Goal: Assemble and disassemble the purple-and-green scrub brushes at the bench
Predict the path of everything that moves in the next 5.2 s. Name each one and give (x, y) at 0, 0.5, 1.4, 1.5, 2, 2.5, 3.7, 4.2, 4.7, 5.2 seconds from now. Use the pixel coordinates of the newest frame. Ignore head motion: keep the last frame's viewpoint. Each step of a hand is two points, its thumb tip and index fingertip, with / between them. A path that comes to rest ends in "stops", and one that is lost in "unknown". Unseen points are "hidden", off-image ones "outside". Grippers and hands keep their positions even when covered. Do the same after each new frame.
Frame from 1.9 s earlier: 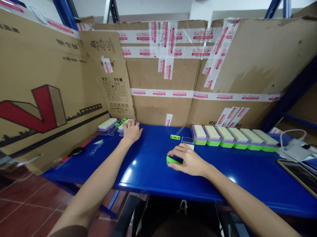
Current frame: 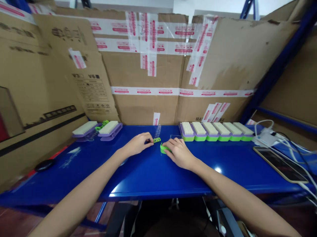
small green plate with spring: (157, 140) (158, 139) (154, 140) (155, 139) (149, 135) (149, 135) (148, 134) (146, 137) stops
left hand: (154, 142)/(152, 144) (155, 142)/(154, 136) (155, 139)/(151, 140) (155, 138)/(151, 139) (149, 136)/(149, 132) (147, 135)/(146, 132) (148, 135)/(148, 130) (145, 132)/(147, 127) (146, 133)/(149, 131) (153, 136)/(156, 132)
right hand: (164, 150)/(163, 147) (163, 151)/(163, 148) (164, 150)/(163, 145) (164, 148)/(163, 144) (163, 150)/(164, 149) (164, 149)/(165, 150) (165, 148)/(165, 147) (175, 139)/(170, 138) (178, 136)/(172, 136) (182, 142)/(174, 134)

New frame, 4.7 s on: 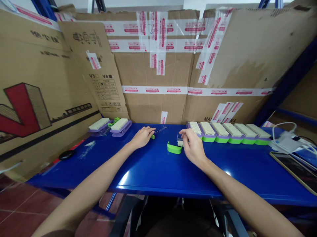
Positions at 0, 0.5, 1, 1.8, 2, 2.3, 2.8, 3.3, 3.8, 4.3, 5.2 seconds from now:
green plastic housing: (174, 149) (174, 149) (175, 150) (173, 149) (172, 148) (170, 144) (166, 138) (168, 138) (167, 138) (166, 138) (155, 125)
clear plastic cover: (180, 138) (182, 138) (180, 138) (181, 138) (181, 138) (182, 137) (181, 135) (177, 136) (175, 139) (174, 141) (168, 149)
left hand: (154, 131)/(156, 130) (160, 134)/(164, 131) (171, 150)/(171, 146) (170, 147)/(169, 143) (169, 145)/(168, 143) (168, 142)/(167, 139) (167, 143)/(167, 139) (167, 139)/(165, 137) (166, 138)/(170, 133) (164, 135)/(168, 134) (155, 131)/(155, 131)
right hand: (185, 136)/(179, 135) (189, 141)/(181, 133) (184, 141)/(181, 136) (186, 140)/(182, 136) (185, 141)/(183, 135) (185, 141)/(183, 135) (184, 137)/(182, 131) (178, 137)/(176, 132) (177, 139)/(172, 135) (177, 139)/(172, 136) (170, 149)/(169, 147)

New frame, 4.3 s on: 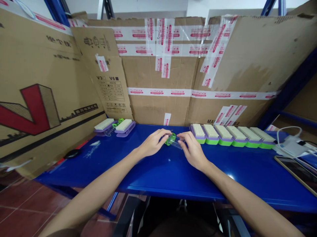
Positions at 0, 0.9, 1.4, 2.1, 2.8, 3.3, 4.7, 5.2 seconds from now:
green plastic housing: (170, 139) (159, 126) (138, 123) stops
clear plastic cover: (177, 143) (172, 151) (171, 152) (173, 151) (173, 151) (173, 151) (171, 147) (147, 120)
left hand: (168, 137)/(172, 135) (159, 132)/(159, 132) (140, 128)/(140, 129) (137, 126)/(138, 126) (138, 130)/(138, 128) (138, 130)/(138, 127) (173, 153)/(169, 150) (149, 125)/(144, 125)
right hand: (180, 141)/(176, 137) (173, 150)/(173, 148) (174, 151)/(172, 149) (174, 150)/(172, 147) (174, 150)/(172, 148) (174, 150)/(172, 148) (178, 148)/(174, 145) (178, 146)/(176, 139)

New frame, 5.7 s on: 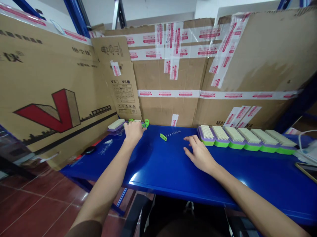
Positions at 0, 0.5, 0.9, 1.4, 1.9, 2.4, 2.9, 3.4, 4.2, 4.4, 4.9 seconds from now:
clear plastic cover: (143, 126) hidden hidden hidden (140, 133) stops
small white oblong block: hidden hidden hidden (197, 141) (196, 142) (193, 146) (186, 146) (184, 144) (163, 132) (159, 130) (151, 126)
left hand: (145, 128)/(141, 128) (143, 132)/(138, 127) (143, 132)/(139, 128) (145, 132)/(141, 128) (170, 137)/(170, 137) (178, 143)/(177, 142) (179, 146)/(180, 142) (179, 147)/(181, 143) (152, 128)/(153, 127) (151, 129)/(152, 127) (154, 133)/(155, 133)
right hand: (186, 147)/(184, 141) (186, 148)/(183, 143) (187, 147)/(185, 142) (197, 143)/(194, 136) (197, 146)/(196, 134) (194, 148)/(196, 139) (188, 149)/(187, 147) (187, 148)/(184, 141) (188, 149)/(187, 147) stops

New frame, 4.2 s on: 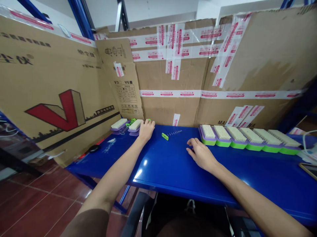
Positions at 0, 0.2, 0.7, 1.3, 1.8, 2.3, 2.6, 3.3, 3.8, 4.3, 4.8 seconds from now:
small green plate with spring: (165, 136) (165, 136) (165, 136) (165, 136) (165, 136) (165, 136) (165, 136) (165, 136) (173, 132) (172, 132) (165, 124)
small white oblong block: (164, 131) (160, 129) (152, 125) stops
left hand: (153, 127)/(154, 126) (152, 128)/(154, 126) (156, 132)/(156, 132) (158, 133)/(156, 132) (158, 133)/(155, 131) (158, 132)/(156, 130) (158, 130)/(157, 129) (167, 135)/(171, 136) (171, 140)/(170, 138) (163, 137)/(159, 137) (157, 128)/(156, 126)

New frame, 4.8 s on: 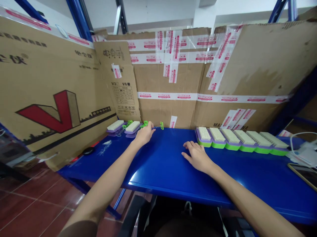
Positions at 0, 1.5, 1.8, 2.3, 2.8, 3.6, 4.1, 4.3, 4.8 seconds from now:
small green plate with spring: (161, 126) (130, 122) stops
left hand: (154, 130)/(152, 127) (141, 126)/(139, 125) (142, 127)/(139, 124) (142, 126)/(140, 127) (142, 126)/(140, 124) (156, 134)/(157, 137) (158, 136)/(157, 138) (159, 134)/(157, 137) (166, 135)/(164, 135)
right hand: (184, 152)/(184, 148) (184, 152)/(185, 151) (184, 153)/(184, 150) (184, 153)/(184, 151) (183, 153)/(184, 150) (187, 151)/(180, 146) (197, 127)/(197, 116) (195, 132)/(197, 121) (193, 137)/(194, 130)

